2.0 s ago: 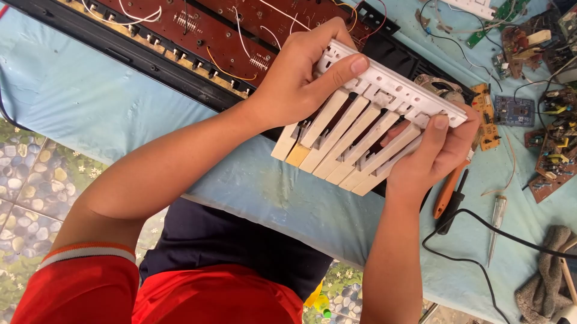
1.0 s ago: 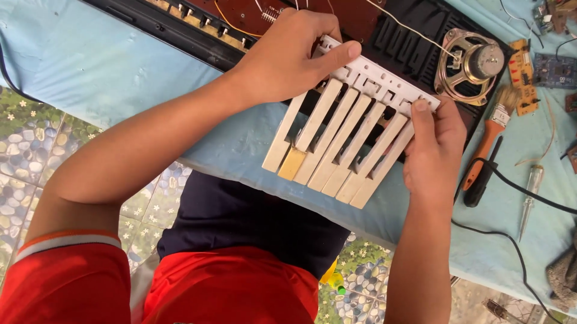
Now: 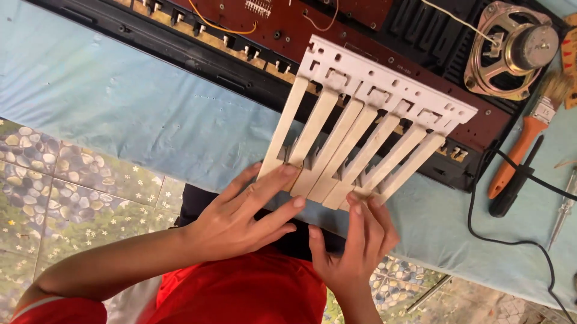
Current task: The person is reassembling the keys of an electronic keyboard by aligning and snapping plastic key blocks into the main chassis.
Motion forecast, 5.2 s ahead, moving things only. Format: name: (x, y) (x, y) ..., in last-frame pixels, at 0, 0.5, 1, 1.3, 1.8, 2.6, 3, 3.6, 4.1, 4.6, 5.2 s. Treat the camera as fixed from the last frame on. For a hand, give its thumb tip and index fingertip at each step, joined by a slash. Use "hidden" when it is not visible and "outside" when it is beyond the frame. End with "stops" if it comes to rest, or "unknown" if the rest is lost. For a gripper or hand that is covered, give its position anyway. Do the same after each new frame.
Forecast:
white four-key plastic block: (361, 126) (363, 125) (363, 129) (356, 130) (362, 139) (357, 160) (357, 162) (378, 128) (377, 129) (375, 130) (383, 137)
three-key block with one yellowed key: (353, 131) (356, 130) (355, 135) (347, 135) (354, 144) (350, 164) (348, 165) (369, 133) (368, 135) (364, 136) (374, 144)
left hand: (298, 226)/(302, 197) (295, 207)/(310, 193) (298, 223)/(311, 195) (296, 222)/(310, 197) (297, 224)/(306, 197) (299, 226)/(309, 209) (297, 226)/(310, 209) (302, 221)/(292, 171) (335, 277)/(340, 232) (355, 266)/(375, 215) (372, 278)/(409, 228)
right hand: (315, 228)/(350, 203) (312, 219)/(331, 198) (303, 228)/(320, 201) (312, 247)/(334, 217) (302, 246)/(334, 208) (386, 58)/(403, 64) (348, 14)/(387, 88) outside/(442, 51) outside/(431, 60) outside/(427, 61) outside/(450, 58)

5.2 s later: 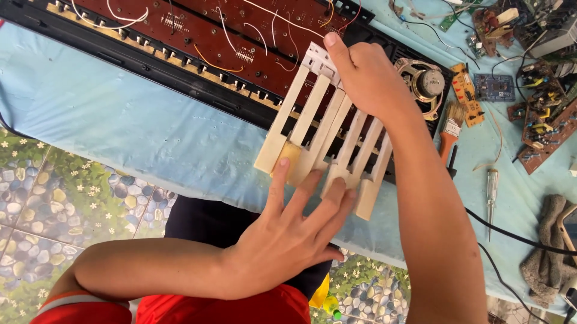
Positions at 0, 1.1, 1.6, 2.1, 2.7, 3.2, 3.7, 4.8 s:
white four-key plastic block: (330, 131) (346, 176) (351, 172) (358, 143) (317, 157) (338, 190) (307, 204) (318, 206)
three-key block with one yellowed key: (325, 137) (336, 182) (340, 178) (351, 149) (317, 163) (331, 190) (312, 239) (335, 221)
left hand: (338, 256)/(354, 190) outside/(347, 304) outside/(322, 303) (240, 289)/(216, 213) (304, 300)/(297, 234) (309, 307)/(314, 276) (249, 280)/(270, 249) outside/(307, 320)
right hand: (329, 40)/(365, 81) (363, 55)/(404, 121) (363, 52)/(405, 115) (481, 50)/(438, 124) (434, 237)/(410, 163) (406, 283)/(353, 214) (388, 272)/(344, 221) (355, 252)/(386, 243)

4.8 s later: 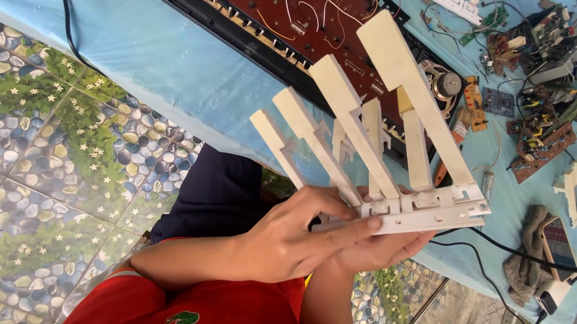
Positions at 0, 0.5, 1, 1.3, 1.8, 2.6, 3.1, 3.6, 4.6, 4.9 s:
white four-key plastic block: (370, 148) (374, 141) (366, 166) (355, 131) (339, 111) (282, 124) (279, 126) (250, 102) (241, 112) (274, 108)
three-key block with one yellowed key: (383, 162) (370, 146) (375, 156) (374, 158) (366, 145) (352, 144) (347, 156) (331, 104) (320, 119) (329, 107)
left hand: (344, 237)/(368, 220) (350, 231)/(369, 222) (345, 234)/(361, 222) (319, 219)/(342, 198) (320, 190)/(330, 151) (278, 159)/(284, 164) (278, 158)/(273, 174) (252, 131)/(261, 129) (247, 146)/(261, 144) (264, 144)/(273, 141)
right hand: (387, 201)/(414, 197) (411, 226)/(396, 188) (407, 219)/(423, 186) (408, 212)/(425, 188) (377, 185)/(379, 183) (309, 181)/(314, 190) (284, 182)/(297, 193) (286, 146)/(290, 156) (286, 162)/(283, 158) (283, 172)/(296, 152)

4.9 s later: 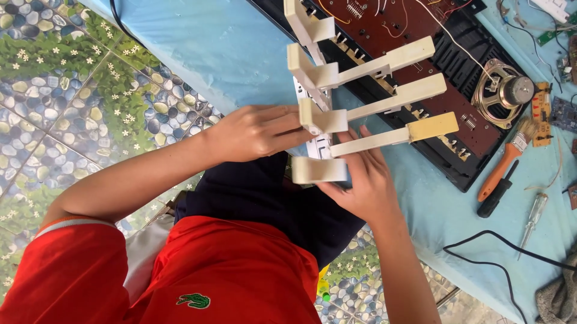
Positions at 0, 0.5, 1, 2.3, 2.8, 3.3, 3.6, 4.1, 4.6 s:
white four-key plastic block: (316, 99) (320, 124) (344, 121) (312, 135) (308, 130) (375, 74) (409, 106) (352, 132) (314, 106)
three-key block with one yellowed key: (379, 105) (383, 93) (393, 92) (385, 96) (386, 96) (395, 85) (420, 126) (354, 110) (309, 91)
left hand: (299, 138)/(309, 135) (318, 132)/(323, 131) (326, 130)/(330, 132) (310, 148)/(315, 135) (321, 151)/(330, 133) (331, 136)/(357, 133) (413, 153)/(432, 141) (398, 103)/(369, 97) (321, 58)/(315, 64)
right hand: (316, 170)/(334, 150) (363, 157)/(359, 145) (371, 159)/(364, 140) (364, 165)/(365, 136) (355, 157)/(352, 133) (401, 168)/(392, 151) outside/(545, 166) (452, 7)/(434, 87) (392, 27)/(384, 82)

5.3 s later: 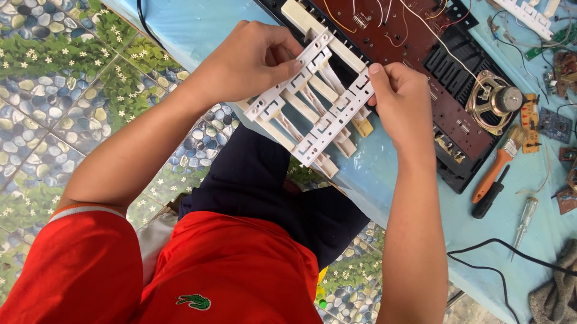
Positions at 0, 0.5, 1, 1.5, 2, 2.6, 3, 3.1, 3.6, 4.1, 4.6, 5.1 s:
white four-key plastic block: (311, 99) (302, 93) (300, 92) (295, 96) (295, 102) (295, 102) (318, 109) (324, 109) (412, 63) outside outside outside
three-key block with one yellowed key: (311, 101) (329, 125) (327, 126) (326, 125) (325, 128) (327, 129) (330, 131) (333, 130) (403, 85) outside outside outside
left hand: (301, 68)/(300, 65) (318, 84)/(316, 80) (316, 91)/(314, 81) (311, 90)/(310, 80) (307, 92)/(304, 79) (309, 92)/(310, 82) (335, 97)/(342, 86) (339, 104)/(350, 87) (397, 158)/(430, 144) (535, 58)/outside (494, 63)/(540, 71) (494, 59)/(537, 66)
right hand: (376, 67)/(374, 91) (367, 74)/(361, 88) (364, 79)/(360, 96) (361, 72)/(359, 93) (356, 75)/(356, 99) (357, 83)/(350, 81) (388, 75)/(375, 71) (406, 79)/(393, 72) (523, 168)/(532, 137) (555, 108)/(563, 94) (520, 111)/(529, 88) (496, 117)/(516, 95)

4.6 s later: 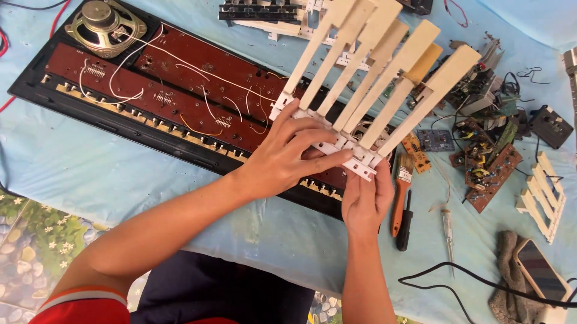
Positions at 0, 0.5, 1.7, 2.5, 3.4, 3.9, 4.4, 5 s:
white four-key plastic block: (370, 86) (372, 95) (336, 78) (384, 113) (392, 157) (405, 153) (403, 130) (401, 159)
three-key block with one yellowed key: (365, 86) (364, 92) (315, 107) (327, 113) (361, 138) (377, 135) (367, 118) (360, 125)
left hand: (323, 143)/(349, 148) (321, 140)/(343, 147) (259, 90)/(250, 64) (292, 111)/(299, 112) (330, 177)/(343, 175) (324, 219)/(346, 172) (310, 274)/(333, 157) (295, 131)/(343, 29)
right hand: (369, 169)/(367, 148) (356, 177)/(364, 154) (380, 174)/(409, 161) (405, 171)/(412, 159) (385, 228)/(358, 144) (350, 186)/(365, 145) (344, 186)/(331, 174) (327, 119)/(334, 105)

